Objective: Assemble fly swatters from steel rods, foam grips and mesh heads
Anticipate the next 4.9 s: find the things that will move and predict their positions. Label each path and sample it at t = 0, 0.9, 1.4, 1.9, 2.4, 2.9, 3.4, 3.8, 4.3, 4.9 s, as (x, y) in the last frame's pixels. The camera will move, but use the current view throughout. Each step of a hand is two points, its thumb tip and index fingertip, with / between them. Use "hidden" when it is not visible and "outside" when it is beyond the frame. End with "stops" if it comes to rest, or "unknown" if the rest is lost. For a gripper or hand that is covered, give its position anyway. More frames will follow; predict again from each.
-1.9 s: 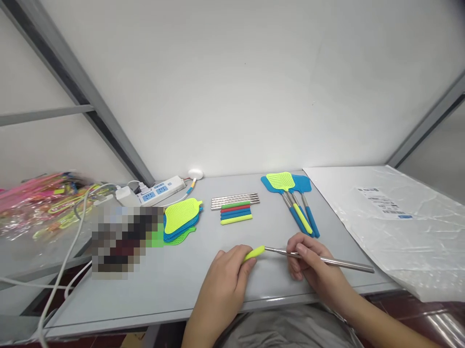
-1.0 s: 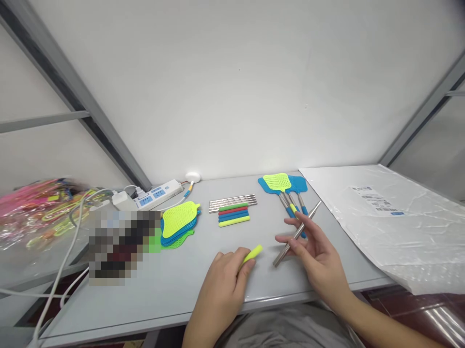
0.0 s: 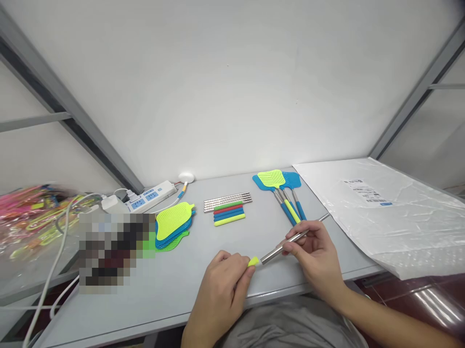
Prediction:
neon yellow foam grip: (243, 266) (248, 269) (248, 268) (241, 276) (205, 276) (197, 290) (192, 294) (223, 241) (203, 239) (170, 236)
telescopic steel rod: (294, 239) (296, 239) (296, 241) (286, 243) (243, 251) (231, 272) (228, 229) (225, 194) (221, 149) hidden
left hand: (249, 267)/(249, 283) (255, 272)/(258, 277) (257, 270)/(260, 269) (231, 264)/(241, 257) (151, 269)/(176, 253) (122, 297)/(196, 255) (109, 304)/(194, 270) (224, 241)/(233, 245) (228, 186)/(236, 197) (154, 238)/(166, 216)
right hand: (284, 242)/(297, 232) (286, 242)/(299, 233) (284, 247)/(298, 238) (271, 257)/(263, 247) (257, 244)/(251, 249) (242, 270)/(240, 281) (231, 275)/(228, 284) (237, 228)/(238, 236) (205, 145)/(212, 166) (162, 208)/(188, 235)

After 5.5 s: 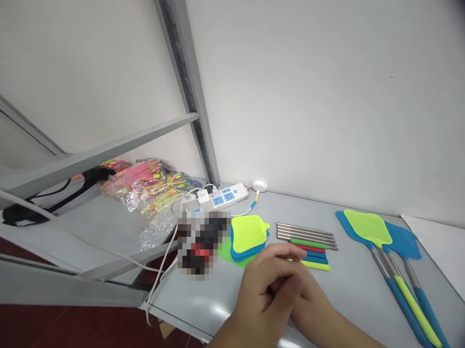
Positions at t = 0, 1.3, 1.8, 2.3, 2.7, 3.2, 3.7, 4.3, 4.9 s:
neon yellow foam grip: hidden hidden (301, 302) (301, 286) (301, 274) (311, 277) (308, 278) (346, 274) hidden
telescopic steel rod: hidden (298, 281) (317, 308) (310, 280) (305, 262) (322, 263) (323, 261) (352, 227) (339, 257)
neon yellow mesh swatter head: (248, 233) (248, 233) (251, 231) (252, 229) (251, 227) (251, 231) (250, 232) (294, 244) (274, 224)
left hand: (298, 281)/(310, 286) (301, 293)/(308, 288) (258, 239)/(251, 221) (268, 237)/(262, 222) (274, 234)/(272, 226) (262, 252)/(266, 243) (266, 258)/(274, 250) (307, 276)/(292, 250) (298, 231)/(284, 218)
right hand: (266, 288)/(263, 296) (280, 284)/(280, 298) (280, 284)/(288, 309) unknown

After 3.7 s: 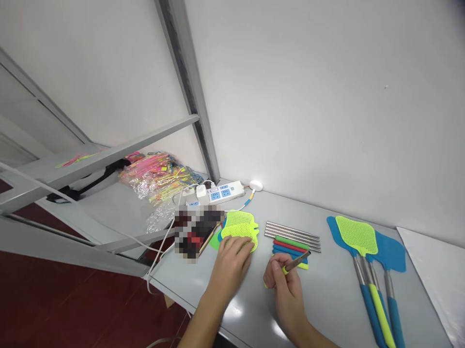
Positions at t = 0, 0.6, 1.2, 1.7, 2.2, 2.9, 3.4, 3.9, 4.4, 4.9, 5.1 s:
neon yellow foam grip: (280, 274) (309, 274) hidden hidden hidden hidden hidden (314, 284) (344, 330) (365, 326) (354, 330)
telescopic steel rod: (297, 261) (324, 234) (309, 259) (307, 268) (306, 267) (303, 263) (308, 267) (288, 257) (307, 280) (321, 279) (316, 287)
neon yellow mesh swatter head: (239, 227) (271, 243) (257, 223) (254, 225) (251, 227) (254, 227) (259, 230) (255, 213) (267, 217) (266, 228) (265, 231)
left hand: (248, 252)/(257, 245) (274, 271)/(262, 248) (272, 232)/(265, 219) (268, 235)/(268, 222) (270, 239)/(270, 228) (272, 237)/(274, 231) (284, 245)/(287, 242) (270, 226)/(276, 232) (290, 241)/(297, 253) (312, 268)/(318, 257) (302, 265)/(316, 267)
right hand: (275, 261)/(271, 265) (298, 246)/(298, 252) (315, 274)/(304, 266) (315, 282)/(301, 262) (317, 280)/(306, 260) (314, 275)/(305, 256) (316, 276)/(311, 287) (300, 271)/(291, 274) (328, 310)/(318, 331) (347, 314)/(329, 303) (333, 314)/(321, 309)

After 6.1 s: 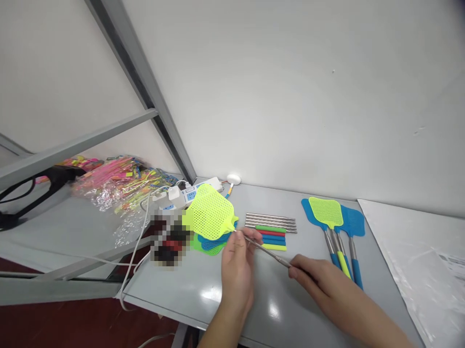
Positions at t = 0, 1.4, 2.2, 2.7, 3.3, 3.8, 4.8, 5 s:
telescopic steel rod: (266, 251) (233, 208) (256, 227) (274, 222) (299, 229) (318, 240) (344, 247) (346, 262)
neon yellow mesh swatter head: (209, 213) (103, 118) (113, 141) (120, 152) (168, 183) (185, 198) (214, 212) (235, 219)
left hand: (240, 233)/(253, 238) (243, 211)/(255, 212) (243, 213)/(256, 220) (256, 208)/(269, 212) (224, 198)/(236, 203) (209, 203)/(225, 198) (230, 214)/(237, 210) (249, 220)/(252, 213)
right hand: (290, 269)/(297, 287) (335, 273)/(334, 282) (390, 291)/(389, 298) (369, 269)/(363, 266) (367, 255)/(363, 252) (384, 270)/(382, 266) (369, 269)/(380, 268) (335, 265)/(354, 278)

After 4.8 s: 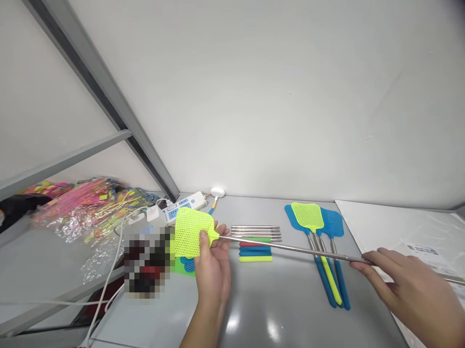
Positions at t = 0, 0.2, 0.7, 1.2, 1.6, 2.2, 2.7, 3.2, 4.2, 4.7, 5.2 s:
neon yellow foam grip: (446, 302) (444, 305) (361, 290) (294, 277) (328, 265) (344, 272) (341, 278) (337, 279) (343, 289) stops
telescopic steel rod: (320, 253) (321, 268) (285, 259) (261, 256) (313, 229) (335, 241) (337, 245) (333, 243) stops
neon yellow mesh swatter head: (194, 232) (215, 237) (212, 231) (214, 229) (291, 187) (322, 214) (327, 217) (326, 216) (322, 219) stops
left hand: (210, 232)/(218, 226) (229, 236)/(234, 228) (225, 233)/(236, 228) (231, 234)/(245, 230) (298, 264)/(303, 251) (308, 287)/(319, 288) (309, 288)/(320, 288) (308, 288)/(318, 289) (302, 282)/(307, 291) (245, 270)/(253, 270) (240, 269)/(246, 262)
right hand: (347, 271)/(358, 268) (316, 272)/(334, 282) (282, 260)/(289, 263) (286, 278)/(294, 291) (328, 267)/(317, 261) (347, 266)/(343, 269) (342, 265)/(344, 270) (339, 262)/(342, 270) (306, 268)/(302, 275) (287, 284)/(288, 287) (274, 254)/(277, 257)

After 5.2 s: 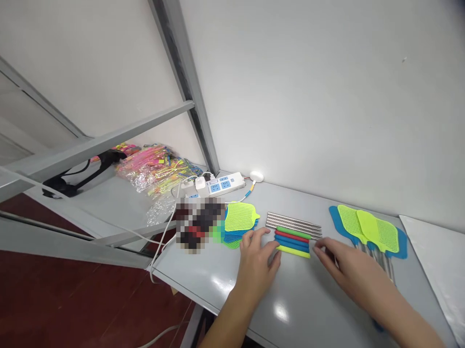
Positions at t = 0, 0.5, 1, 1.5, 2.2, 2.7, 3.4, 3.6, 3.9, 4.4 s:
neon yellow foam grip: (293, 251) (294, 255) (293, 258) (294, 271) (284, 253) (282, 255) (285, 264) (276, 256) (274, 260) (301, 281)
telescopic steel rod: (294, 219) (293, 216) (297, 208) (347, 270) (344, 258) (340, 258) (311, 256) (302, 256) (301, 246) (307, 269)
left hand: (276, 252)/(282, 246) (281, 257)/(282, 256) (292, 272)/(287, 258) (297, 282)/(291, 266) (279, 253)/(283, 257) (276, 254)/(281, 259) (292, 268)/(291, 271) (281, 258)/(284, 261) (280, 261)/(282, 264) (300, 286)/(301, 277)
right hand: (316, 249)/(315, 253) (289, 213)/(292, 218) (296, 209)/(298, 211) (356, 269)/(358, 275) (364, 265)/(352, 264) (361, 261)/(352, 263) (334, 267)/(333, 276) (311, 252)/(309, 247) (317, 225)/(306, 213) (301, 250)/(298, 257)

